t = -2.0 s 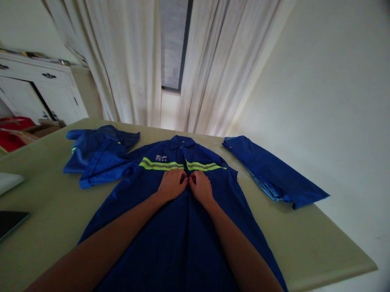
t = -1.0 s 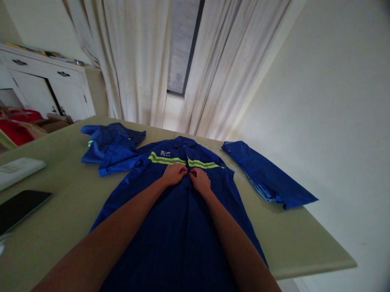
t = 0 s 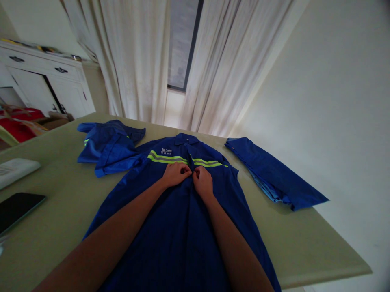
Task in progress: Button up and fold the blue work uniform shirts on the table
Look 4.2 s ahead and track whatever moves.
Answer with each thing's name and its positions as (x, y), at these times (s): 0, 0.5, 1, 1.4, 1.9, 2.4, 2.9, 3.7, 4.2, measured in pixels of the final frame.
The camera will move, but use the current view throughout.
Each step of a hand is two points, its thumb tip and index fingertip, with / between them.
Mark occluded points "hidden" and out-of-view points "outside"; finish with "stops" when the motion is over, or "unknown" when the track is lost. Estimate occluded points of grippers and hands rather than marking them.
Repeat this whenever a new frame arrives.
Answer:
left hand: (190, 173)/(189, 173) (188, 169)/(189, 167) (185, 178)/(190, 179) (182, 179)/(191, 180) (191, 187)/(191, 190) (187, 182)/(188, 187) (188, 191)/(188, 188) (186, 193)/(188, 190) (184, 190)/(185, 189)
right hand: (195, 173)/(194, 172) (189, 181)/(192, 175) (193, 183)/(195, 184) (191, 193)/(194, 192) (194, 192)/(195, 192) (194, 188)/(195, 188) (194, 189)/(194, 190) (192, 191)/(193, 192) (191, 191)/(191, 195)

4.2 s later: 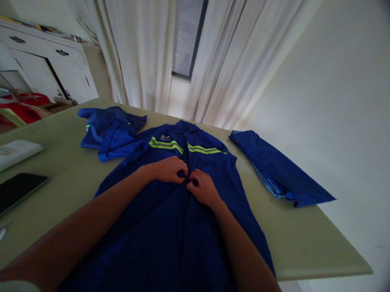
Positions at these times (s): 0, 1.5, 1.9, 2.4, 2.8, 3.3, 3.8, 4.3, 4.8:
blue work shirt with reflective stripes: (185, 187) (185, 194) (185, 194) (183, 194) (183, 196) stops
left hand: (183, 179)/(184, 178) (184, 182)/(186, 181) (190, 201)/(197, 202) (188, 202)/(196, 203) (189, 206)/(193, 206) (192, 207)/(194, 206) (193, 205)/(193, 206) (192, 205)/(189, 207) (192, 211)/(193, 208)
right hand: (191, 181)/(191, 185) (206, 211)/(201, 203) (193, 220)/(200, 215) (197, 211)/(196, 211) (199, 210)/(198, 211) (201, 211)/(198, 208) (199, 211)/(198, 211) (196, 213)/(195, 214) (200, 213)/(199, 211)

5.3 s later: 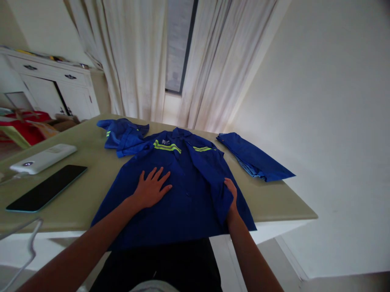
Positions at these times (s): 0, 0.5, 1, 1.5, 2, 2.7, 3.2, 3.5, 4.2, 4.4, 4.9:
blue work shirt with reflective stripes: (183, 178) (182, 178) (186, 176) (187, 176) (189, 178) (190, 176) stops
left hand: (172, 183)/(172, 172) (172, 179)/(170, 176) (176, 149)/(173, 144) (174, 155)/(171, 149) (134, 135)/(125, 130) (183, 150)/(184, 149) (187, 151)/(186, 151) (185, 151)/(187, 152) (189, 167)/(189, 164) (188, 166)/(187, 164) (194, 162)/(195, 163)
right hand: (222, 177)/(219, 180) (194, 176)/(192, 171) (191, 156)/(196, 151) (194, 155)/(199, 150) (196, 157)/(200, 152) (196, 157)/(200, 152) (197, 155)/(200, 152) (192, 160)/(191, 158) (196, 159)/(197, 160) stops

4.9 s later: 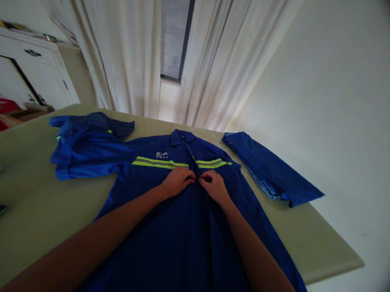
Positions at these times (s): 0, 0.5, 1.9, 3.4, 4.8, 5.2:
left hand: (194, 181)/(195, 182) (194, 181)/(196, 183) (191, 180)/(196, 177) (190, 179)/(195, 175) (192, 178)/(197, 175) (192, 183)/(198, 173)

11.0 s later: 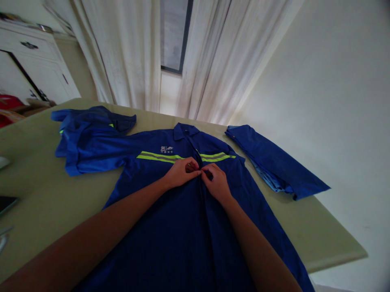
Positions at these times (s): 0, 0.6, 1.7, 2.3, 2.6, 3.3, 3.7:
left hand: (201, 174)/(198, 170) (196, 174)/(197, 169) (200, 169)/(197, 166) (199, 169)/(198, 167) (198, 169)/(197, 166) stops

